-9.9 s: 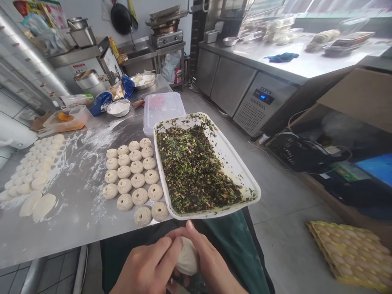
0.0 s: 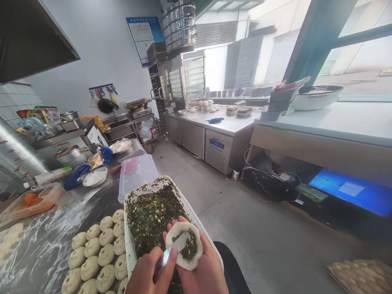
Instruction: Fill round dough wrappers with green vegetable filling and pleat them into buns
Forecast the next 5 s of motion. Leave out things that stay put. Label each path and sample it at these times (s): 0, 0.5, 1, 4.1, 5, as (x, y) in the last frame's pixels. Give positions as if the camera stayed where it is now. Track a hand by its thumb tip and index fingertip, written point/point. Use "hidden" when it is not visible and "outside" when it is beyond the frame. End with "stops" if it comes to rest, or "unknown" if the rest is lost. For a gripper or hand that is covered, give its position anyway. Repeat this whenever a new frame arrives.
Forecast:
round dough wrapper: (184, 245) (184, 253) (181, 252) (181, 252) (180, 256)
flat metal filling spatula: (172, 251) (172, 259) (172, 269) (171, 251) (164, 257)
right hand: (190, 226)/(182, 219) (189, 227)/(179, 226) stops

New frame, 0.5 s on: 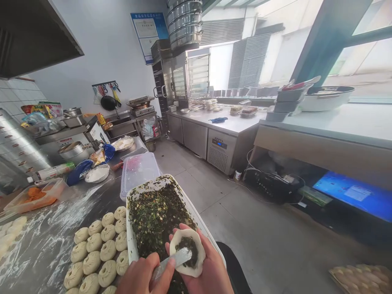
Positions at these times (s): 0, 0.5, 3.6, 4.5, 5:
flat metal filling spatula: (175, 258) (175, 267) (174, 250) (168, 255) hidden

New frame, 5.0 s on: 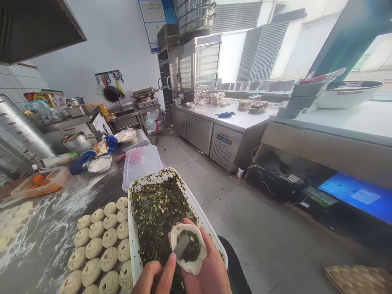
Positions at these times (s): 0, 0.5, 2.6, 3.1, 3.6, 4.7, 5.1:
round dough wrapper: (189, 247) (195, 246) (194, 252) outside outside outside outside
right hand: (197, 223)/(187, 219) (206, 222)/(195, 218) (203, 226)/(193, 224) (201, 256)/(184, 250) unknown

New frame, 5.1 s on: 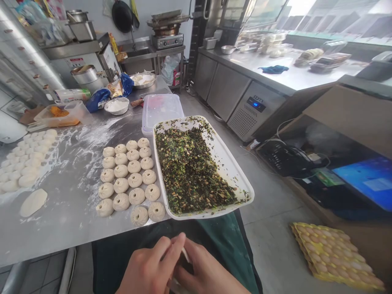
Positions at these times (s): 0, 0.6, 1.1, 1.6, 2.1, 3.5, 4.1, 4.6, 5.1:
round dough wrapper: (183, 263) (183, 262) (183, 263) (186, 262) (184, 260) (183, 255) (183, 253) (182, 253) (187, 258)
flat metal filling spatula: (176, 287) (178, 282) (181, 285) (174, 282) (178, 285) (184, 282) (184, 281) (185, 282) (183, 287)
left hand: (167, 260)/(182, 245) (166, 255)/(179, 242) (169, 255)/(180, 246) (169, 251)/(178, 248) (167, 256)/(181, 245) (167, 255)/(180, 250) (167, 254)/(181, 244) (166, 259)/(185, 238) (169, 259)/(186, 249)
right hand: (174, 264)/(172, 262) (175, 247)/(173, 249) (176, 254)/(174, 257) (177, 259)/(168, 242) (174, 246)/(171, 250) (175, 251)/(171, 251) (181, 243)/(169, 239) (179, 266)/(177, 253) (186, 223)/(175, 249)

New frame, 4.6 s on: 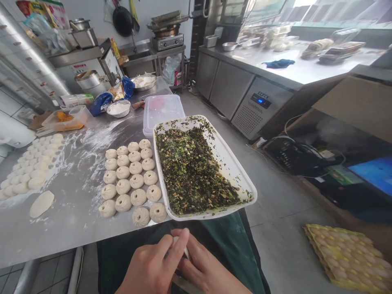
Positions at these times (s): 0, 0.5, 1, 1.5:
left hand: (166, 260)/(185, 239) (169, 260)/(186, 250) (173, 256)/(184, 248) (171, 256)/(185, 242)
right hand: (178, 267)/(177, 254) (185, 224)/(175, 250) (184, 225)/(171, 246) (186, 223)/(175, 252)

